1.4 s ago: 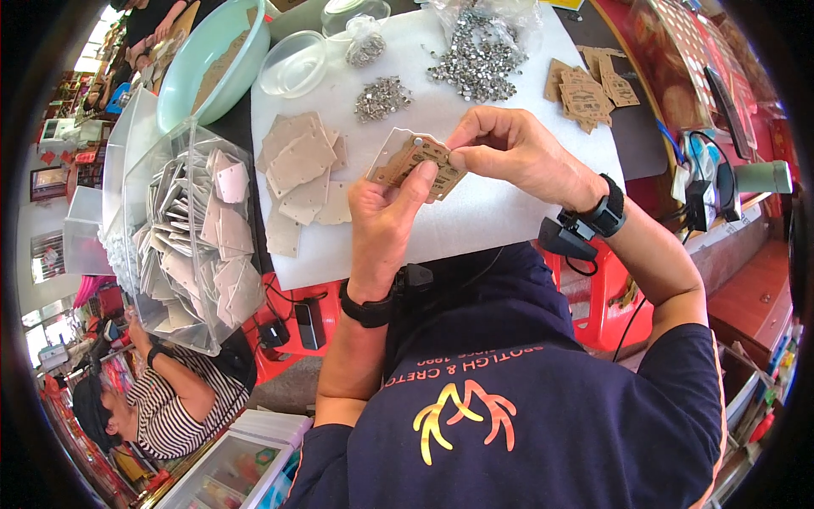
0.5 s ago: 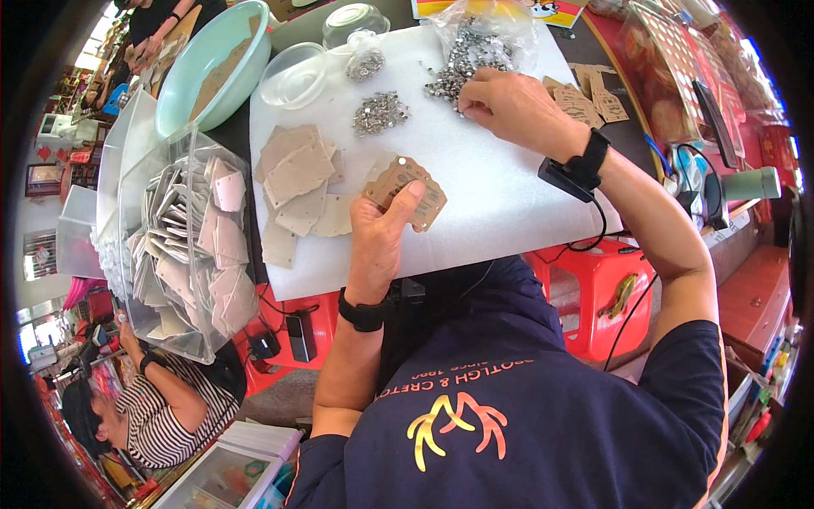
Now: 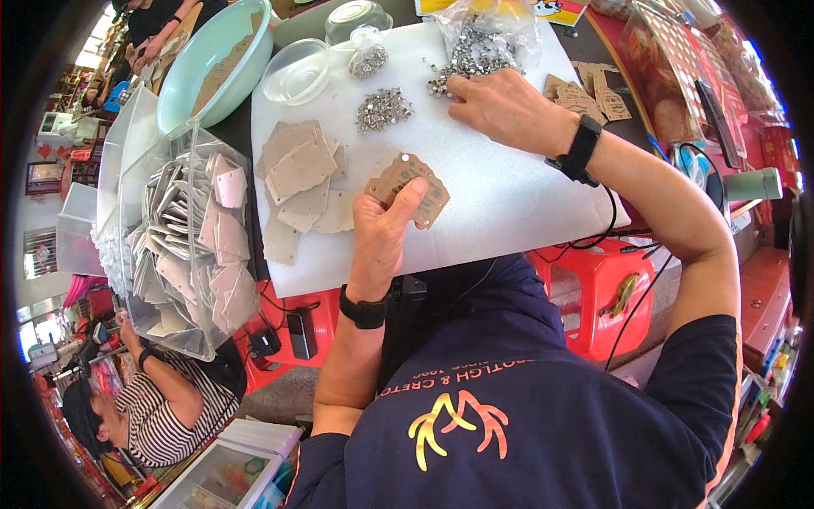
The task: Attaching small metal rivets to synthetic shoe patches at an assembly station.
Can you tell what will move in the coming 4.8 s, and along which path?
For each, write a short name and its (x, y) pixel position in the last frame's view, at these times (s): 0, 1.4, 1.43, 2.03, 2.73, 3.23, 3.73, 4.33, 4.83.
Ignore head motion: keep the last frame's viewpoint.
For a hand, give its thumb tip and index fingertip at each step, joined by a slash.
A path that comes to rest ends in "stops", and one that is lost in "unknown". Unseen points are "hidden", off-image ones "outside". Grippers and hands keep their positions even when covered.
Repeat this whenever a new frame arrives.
brown printed patch with riveted backing: (407, 188) (417, 177) (417, 177) (416, 175) (431, 183) (403, 171) (379, 190) stops
small silver rivet: hidden (446, 161) (446, 161) (443, 161) (434, 158) (428, 155) (393, 171) (401, 179) (401, 178)
left hand: (419, 180)/(422, 168) (436, 173)/(436, 158) (436, 173)/(436, 158) (436, 169)/(440, 157) (452, 184)/(456, 168) (413, 159)/(416, 146) (404, 197)/(402, 178) (407, 205)/(407, 191) (409, 204)/(404, 182)
right hand: (469, 114)/(475, 111) (459, 168)/(459, 162) (459, 169)/(460, 163) (455, 170)/(455, 161) (461, 177)/(457, 177) (460, 177)/(456, 196) (427, 171)/(430, 177) (418, 104)/(423, 99) (420, 101)/(421, 97)

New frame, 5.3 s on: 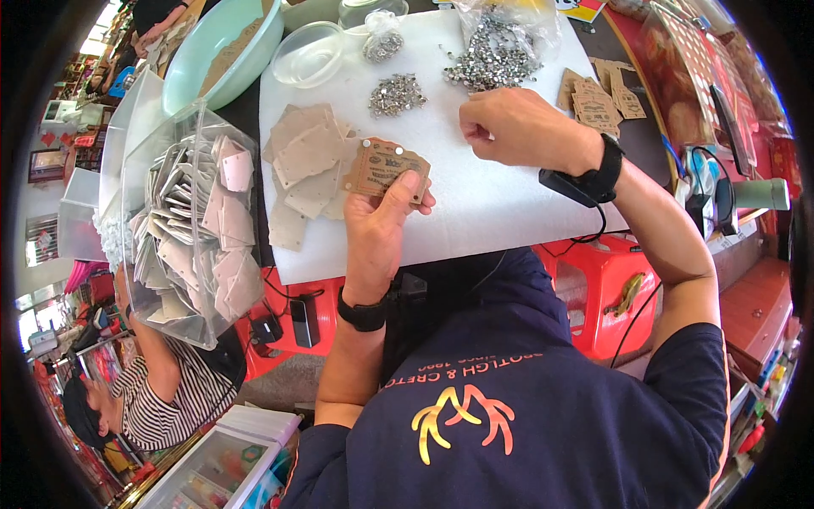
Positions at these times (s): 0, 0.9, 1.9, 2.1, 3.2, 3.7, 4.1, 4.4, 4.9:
brown printed patch with riveted backing: (385, 169) (387, 155) (403, 150) (400, 149) (401, 145) (404, 145) (392, 148) stops
small silver rivet: (398, 150) (400, 134) (418, 129) (416, 127) (401, 121) (401, 122) stops
left hand: (410, 176)/(409, 161) (410, 158)/(410, 142) (426, 160)/(430, 142) (424, 158)/(429, 141) (403, 148)/(420, 136) (403, 155)/(416, 139) (403, 154)/(411, 138) (413, 159)/(411, 137) (411, 151)/(399, 130)
right hand: (476, 132)/(478, 130) (468, 143)/(474, 139) (453, 161)/(439, 167) (457, 156)/(443, 165) (455, 151)/(442, 163) (449, 152)/(440, 162) (446, 152)/(433, 162) (446, 145)/(429, 159) (439, 147)/(435, 157)

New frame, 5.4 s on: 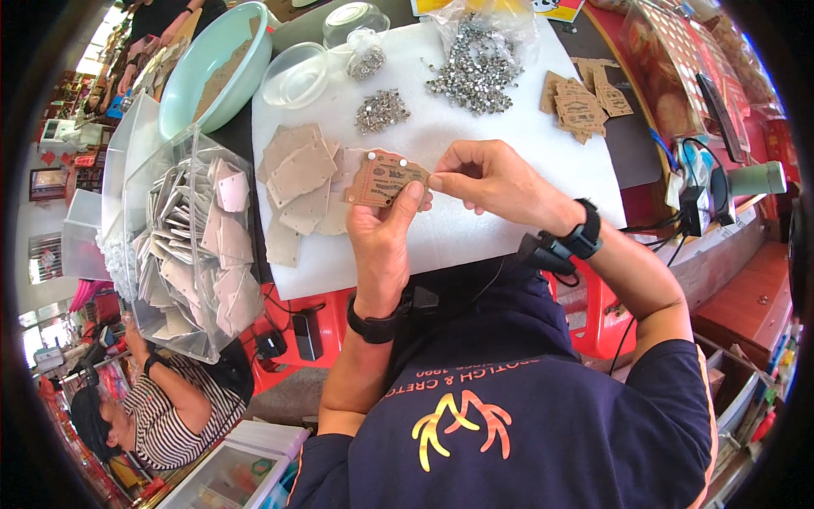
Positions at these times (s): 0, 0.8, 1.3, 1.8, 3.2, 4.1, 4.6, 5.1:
brown printed patch with riveted backing: (387, 181) (389, 180) (388, 180) (390, 174) (390, 162) (392, 163) (395, 162) (406, 161)
small silver rivet: (403, 162) (405, 164) (404, 164) (405, 159) (405, 140) (406, 141) (410, 142) (425, 142)
left hand: (416, 185)/(401, 160) (416, 190)/(404, 164) (414, 190)/(402, 165) (414, 184)/(400, 158) (410, 163)/(395, 136) (412, 165)/(400, 138) (415, 163)/(405, 137) (427, 167)/(417, 141)
right hand: (438, 175)/(444, 182) (488, 112)/(479, 107) (486, 140)/(493, 135) (490, 140)/(493, 135) (439, 170)/(439, 167) (437, 167)/(434, 163) (441, 165)/(440, 162) (448, 166)/(441, 177)

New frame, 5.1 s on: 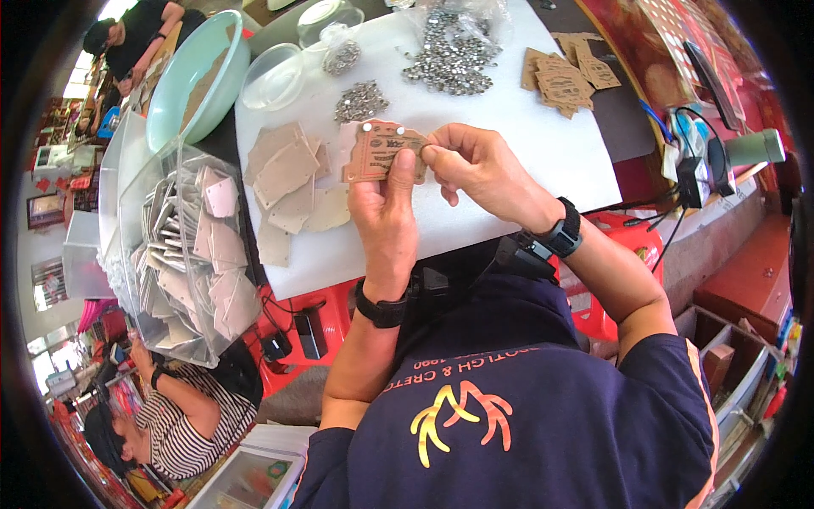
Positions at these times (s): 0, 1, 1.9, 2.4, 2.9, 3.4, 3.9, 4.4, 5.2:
brown printed patch with riveted backing: (384, 151) (614, 126) (612, 125) (611, 121) (615, 123) (609, 124) (609, 129) (616, 134) (484, 165)
left hand: (405, 154)/(394, 131) (458, 183)/(458, 172) (549, 259)/(562, 238) outside (602, 493)/(651, 482) (592, 440)/(643, 428) (541, 286)/(581, 258) (533, 178)/(537, 147) (502, 177)/(485, 150)
right hand: (426, 151)/(421, 164) (637, 130)/(642, 141) (634, 128)/(637, 133) (634, 124)/(634, 127) (633, 124)/(645, 135) (631, 125)/(637, 133) (631, 136)/(631, 119) (642, 144)/(632, 129) (533, 164)/(530, 144)

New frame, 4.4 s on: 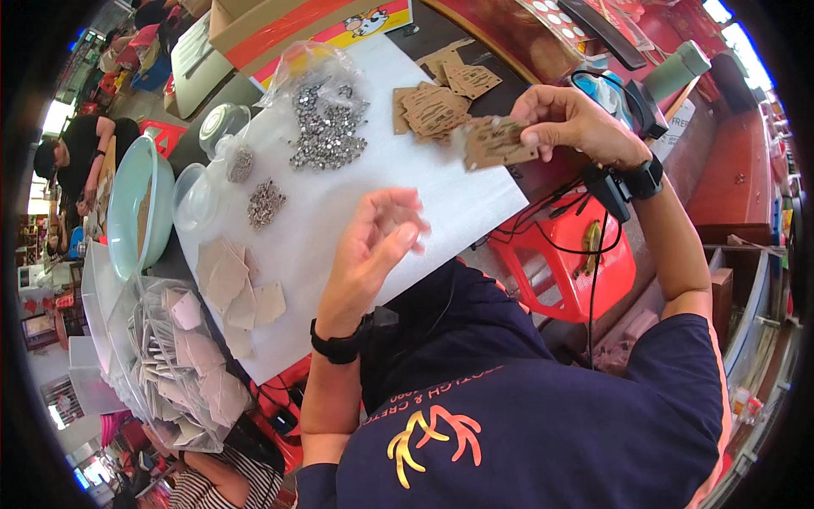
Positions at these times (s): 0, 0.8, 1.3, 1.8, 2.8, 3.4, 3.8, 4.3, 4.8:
brown printed patch with riveted backing: (496, 141) (352, 243) (359, 239) (358, 254) hidden hidden hidden hidden hidden
brown printed patch: hidden hidden hidden hidden (418, 113) (423, 111) (425, 108) (424, 113) (304, 237)
left hand: (411, 230)/(413, 194) (373, 246)/(346, 231) (380, 260)/(349, 264) (376, 269)/(344, 279) (340, 248)/(327, 230) (322, 252)/(319, 237) (319, 252)/(320, 237) (320, 253)/(322, 239) (326, 271)/(326, 247)
right hand: (525, 140)/(514, 127) (394, 224)/(384, 209) (407, 232)/(386, 220) (408, 245)/(379, 238) outside (454, 127)/(432, 89) (453, 120)/(431, 88) (451, 108)/(440, 89) (333, 224)/(343, 217)

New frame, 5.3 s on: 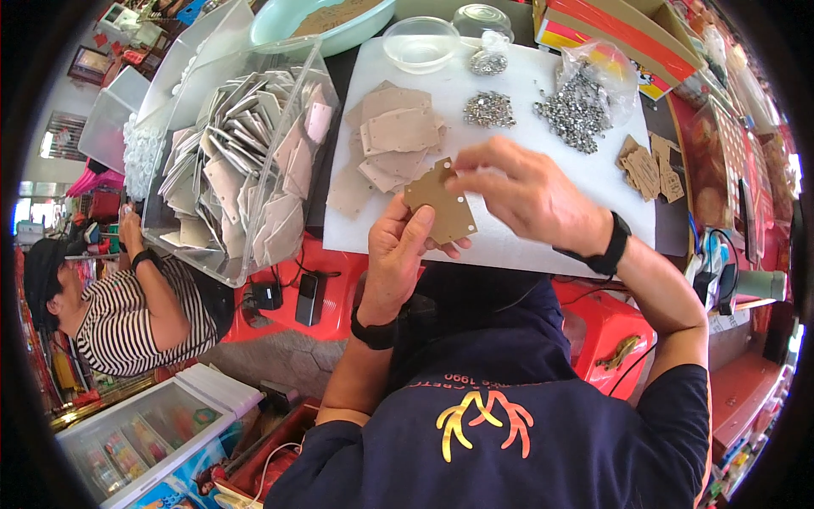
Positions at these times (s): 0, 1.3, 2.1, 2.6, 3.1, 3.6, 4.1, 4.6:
brown printed patch: (440, 204) (447, 171) (521, 183) (515, 168) (521, 157) (506, 157) (550, 151) (574, 177)
pale backing piece with holes: (401, 131) (471, 133) (520, 153) (527, 159) (515, 152) (483, 146) (535, 144) (557, 168)
left hand: (424, 209)/(443, 191) (438, 176)/(440, 164) (481, 196)/(515, 179) (476, 186)/(506, 159) (464, 153)/(457, 105) (486, 143)/(500, 125) (522, 157)/(526, 144) (538, 160)/(552, 161)
right hand: (485, 196)/(466, 182) (480, 172)/(489, 123) (537, 199)/(535, 143) (554, 199)/(535, 148) (532, 180)/(521, 148) (554, 154)/(551, 152) (569, 148)/(558, 141) (583, 173)/(558, 175)

